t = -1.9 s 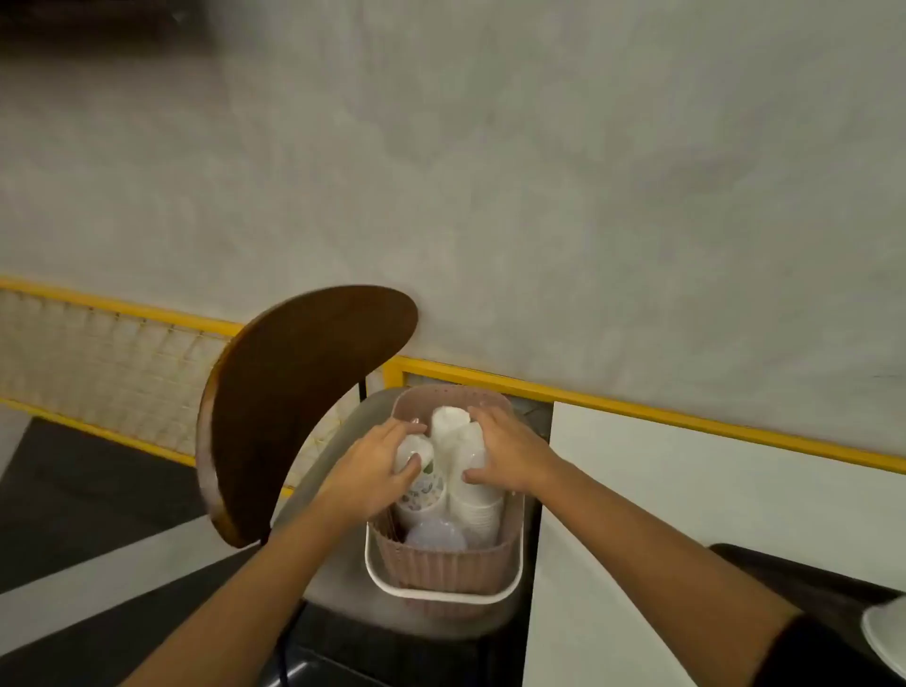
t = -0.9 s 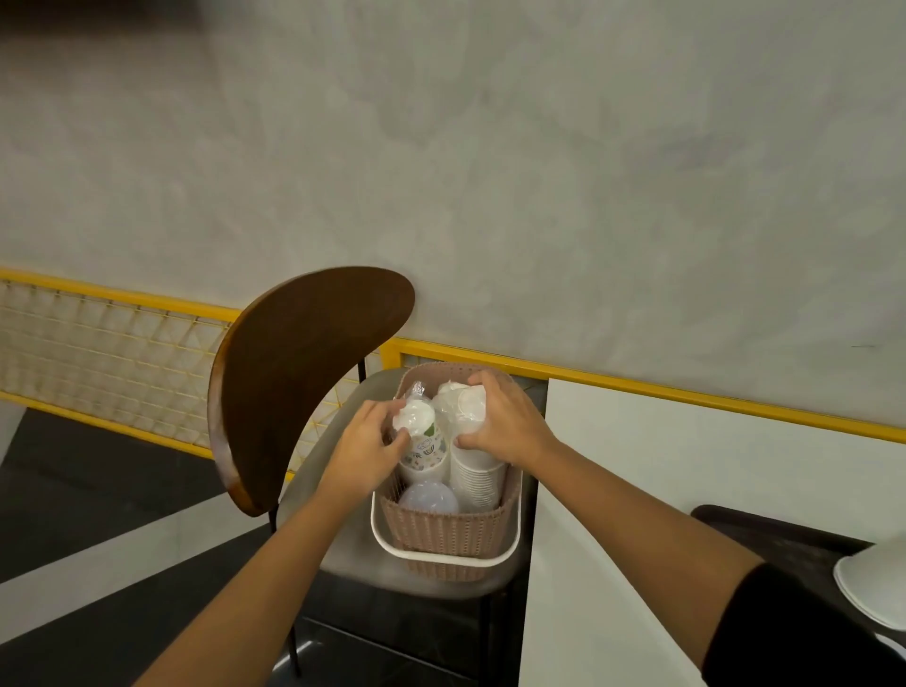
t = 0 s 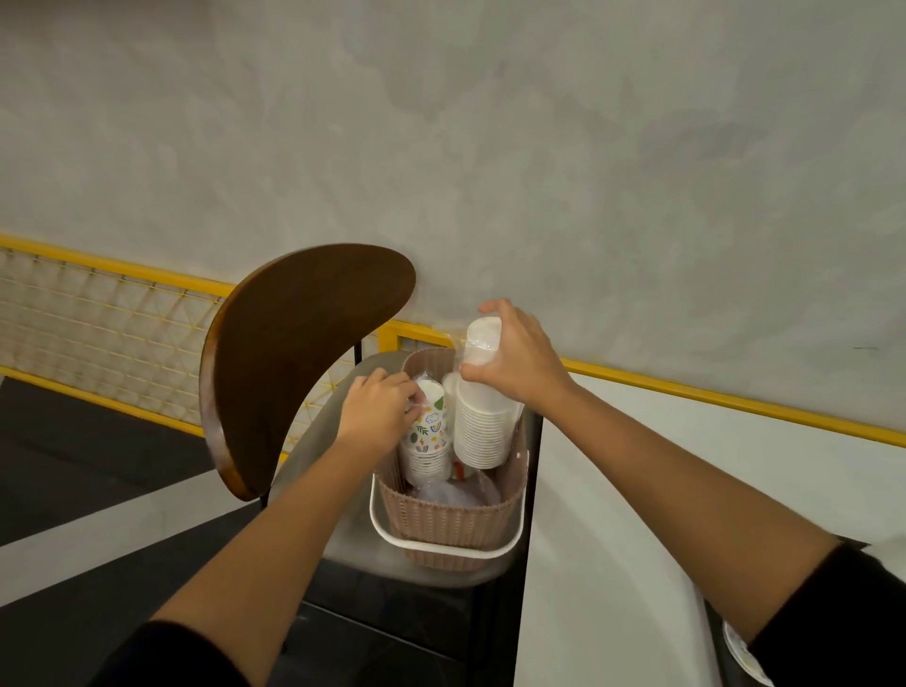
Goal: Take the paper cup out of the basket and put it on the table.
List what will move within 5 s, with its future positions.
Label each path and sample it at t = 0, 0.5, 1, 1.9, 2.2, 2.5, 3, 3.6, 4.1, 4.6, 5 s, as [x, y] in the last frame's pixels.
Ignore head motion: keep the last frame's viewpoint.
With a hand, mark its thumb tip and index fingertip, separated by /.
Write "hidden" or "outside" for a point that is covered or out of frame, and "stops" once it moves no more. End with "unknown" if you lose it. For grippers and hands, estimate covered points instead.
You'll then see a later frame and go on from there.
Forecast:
wrapped stack of white paper cups: [484, 399] [510, 367] [688, 398] [659, 510] [676, 502] stops
wrapped stack of patterned paper cups: [428, 432] [422, 443] [422, 443] [422, 443] [422, 443] [422, 443] [422, 443] [428, 447] [425, 437] [474, 362] [666, 392]
left hand: [423, 396]/[421, 388] [442, 374]/[441, 366] [593, 378]/[608, 408] [611, 511]/[617, 525] [609, 513]/[605, 528] [608, 529]/[593, 532] [471, 473]/[493, 484] [424, 449]/[422, 390] [433, 436]/[425, 382] [495, 388]/[480, 311] [719, 446]/[689, 343]
right hand: [457, 365]/[479, 302] [491, 323]/[528, 257] [698, 353]/[750, 285] [651, 493]/[672, 436] [645, 499]/[668, 431] [661, 435]/[689, 377] [490, 419]/[511, 384] [410, 401]/[423, 424] [434, 430]/[423, 420] [439, 399]/[481, 343] [619, 435]/[678, 361]

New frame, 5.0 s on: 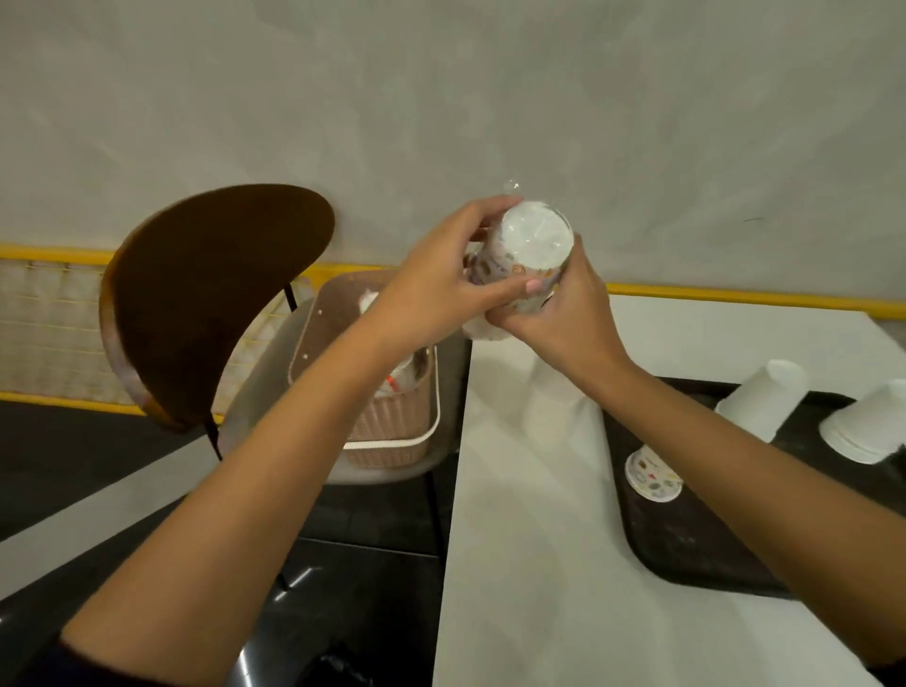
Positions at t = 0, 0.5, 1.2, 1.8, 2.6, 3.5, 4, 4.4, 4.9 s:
wrapped stack of patterned paper cups: [521, 255] [570, 408] [564, 453] [558, 456] stops
stack of white paper cups: [396, 361] [396, 361] [396, 361] [396, 361] [381, 343] [368, 269] [558, 264] [622, 438] [580, 552]
clear plastic sleeve with orange tape: [395, 374] [395, 374] [395, 374] [395, 374] [391, 359] [371, 282] [546, 276] [604, 446] [574, 562]
left hand: [544, 282]/[521, 200] [586, 428]/[566, 369] [550, 457]/[536, 406] [458, 353]/[464, 331] [315, 327]/[320, 318] [313, 276]/[310, 265] [471, 283]/[483, 288] [546, 455]/[547, 464] [544, 558]/[541, 557]
right hand: [480, 297]/[529, 226] [541, 446]/[569, 390] [535, 483]/[567, 417] [485, 368]/[511, 314] [356, 330]/[386, 288] [363, 256]/[399, 207] [559, 245]/[634, 150] [653, 451]/[681, 337] [586, 567]/[595, 473]

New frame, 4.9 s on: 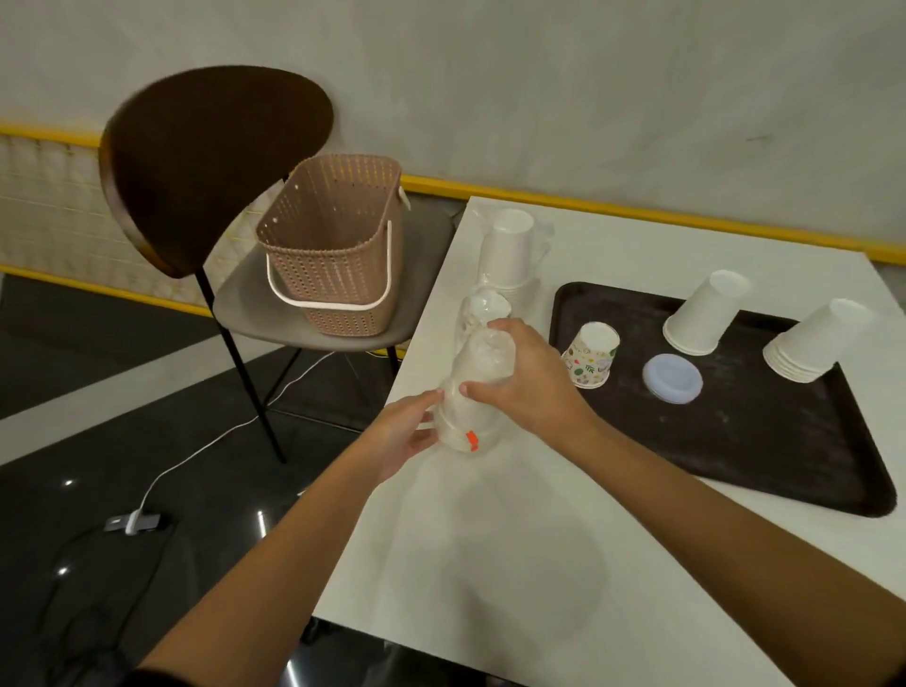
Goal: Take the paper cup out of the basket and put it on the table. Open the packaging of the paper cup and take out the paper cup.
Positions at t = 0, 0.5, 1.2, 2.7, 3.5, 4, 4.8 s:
clear plastic sleeve with orange tape: [474, 402] [475, 401] [481, 381] stops
bag of plastic lids: hidden hidden hidden [314, 169] [550, 80] [548, 198] [513, 233]
left hand: [445, 392]/[450, 399] [435, 354]/[431, 355] [288, 210]/[294, 198] [253, 168]/[241, 159] [528, 81]/[527, 97] [496, 172]/[494, 164] [476, 188]/[481, 179]
right hand: [458, 380]/[486, 316] [449, 380]/[479, 315] [379, 206]/[391, 173] [286, 163]/[320, 144] [546, 79]/[556, 81] [542, 200]/[562, 210] [516, 236]/[539, 251]

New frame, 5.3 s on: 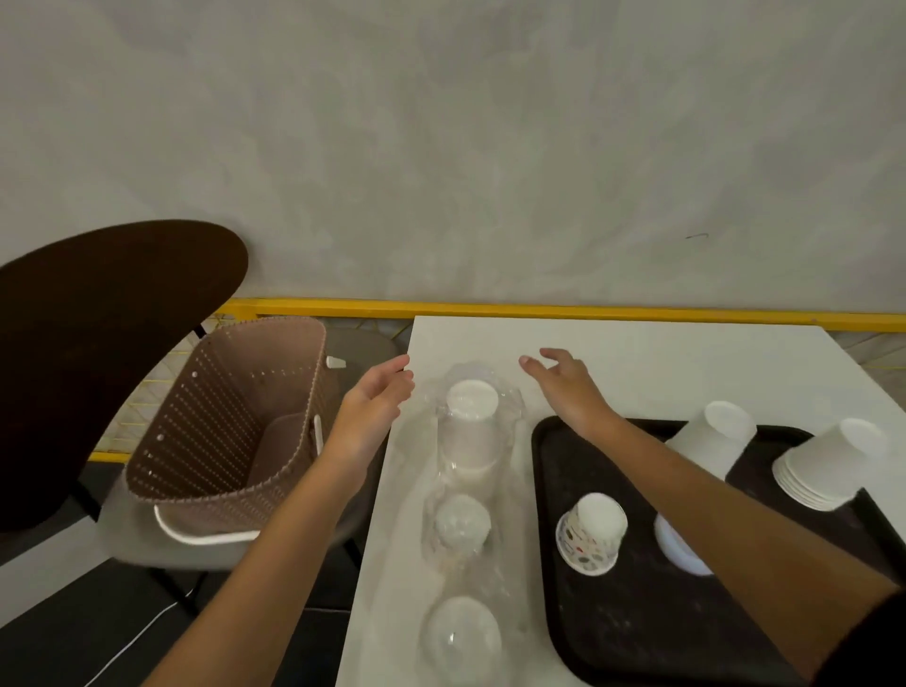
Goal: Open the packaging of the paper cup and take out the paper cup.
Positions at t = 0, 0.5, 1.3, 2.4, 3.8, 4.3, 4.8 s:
stack of white paper cups: [462, 642] [462, 642] [454, 668] [627, 647] [660, 684] outside outside
clear plastic sleeve with orange tape: [463, 646] [463, 646] outside [633, 665] outside outside outside
left hand: [409, 375]/[412, 354] [391, 556]/[400, 518] outside/[426, 629] outside/[627, 632] outside/[644, 614] outside/[722, 668] outside/[697, 637]
right hand: [521, 352]/[537, 344] [531, 520]/[526, 474] outside/[463, 601] [746, 680]/[723, 628] outside outside outside

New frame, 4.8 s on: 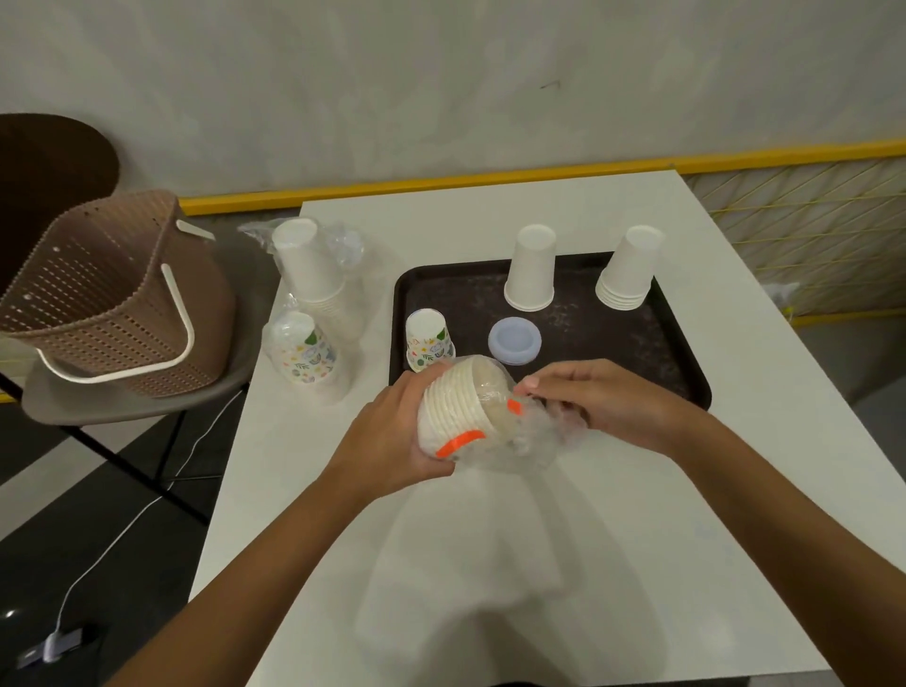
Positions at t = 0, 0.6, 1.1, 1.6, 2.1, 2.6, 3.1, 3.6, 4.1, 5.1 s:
stack of white paper cups: [460, 411] [491, 427] [500, 423] [498, 394] [486, 425] [441, 422] [425, 416] [427, 453] [493, 467] [633, 463]
clear plastic sleeve with orange tape: [503, 422] [548, 439] [591, 403] [596, 365] [622, 394] [548, 390] [498, 419] [438, 482] [489, 489] [645, 440]
left hand: [470, 463]/[450, 365] [508, 481]/[493, 380] [512, 483]/[493, 376] [511, 461]/[479, 343] [496, 489]/[481, 377] [457, 482]/[429, 371] [426, 475]/[411, 373] [402, 443]/[424, 397] [507, 489]/[517, 411] [606, 447]/[597, 390]
right hand: [518, 384]/[507, 398] [540, 439]/[523, 428] [605, 341]/[594, 313] [622, 348]/[613, 307] [617, 273]/[611, 321] [593, 328]/[576, 331] [490, 410]/[469, 394] [497, 464]/[484, 466] [612, 484]/[597, 441] [682, 379]/[675, 389]

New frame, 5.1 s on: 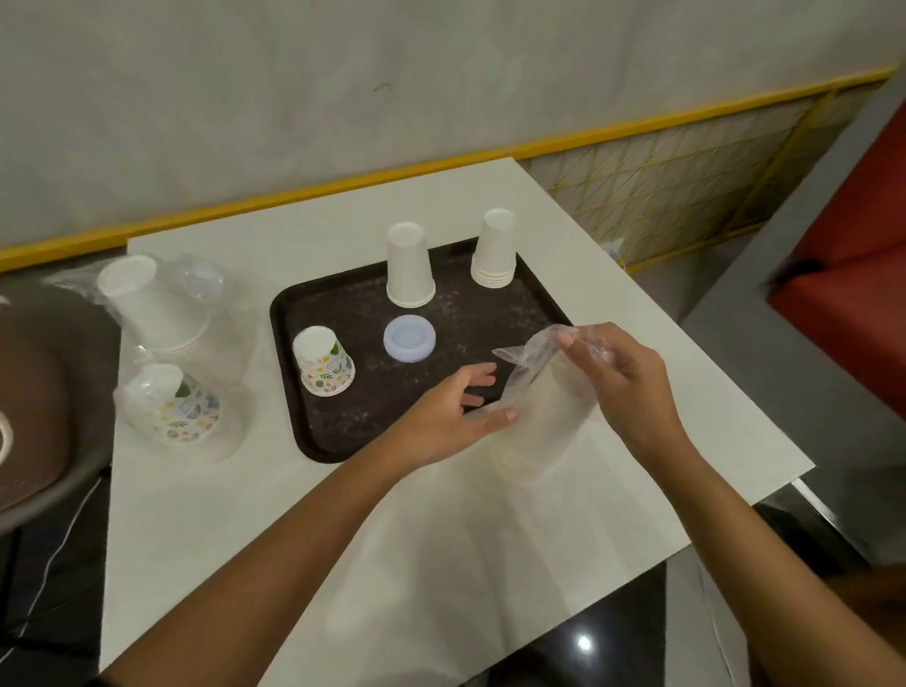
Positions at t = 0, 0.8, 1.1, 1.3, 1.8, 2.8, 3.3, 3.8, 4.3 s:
stack of white paper cups: [541, 418] [544, 410] [570, 397] [573, 397] stops
clear plastic sleeve with orange tape: [545, 390] [564, 314] [586, 303] [592, 300] [635, 157] [260, 154] [280, 238] [256, 235] [256, 235]
left hand: [516, 411]/[496, 363] [571, 429]/[548, 376] [596, 418]/[573, 368] [606, 402]/[575, 340] [600, 295]/[592, 283] [131, 161]/[101, 113] [136, 194]/[129, 172] [109, 209]/[93, 177] [157, 383]/[136, 334]
right hand: [561, 332]/[557, 343] [580, 240]/[569, 265] [597, 231]/[587, 251] [607, 232]/[603, 238] outside [354, 119]/[355, 121] [337, 207]/[350, 216] [297, 178]/[297, 177] [258, 269]/[241, 268]

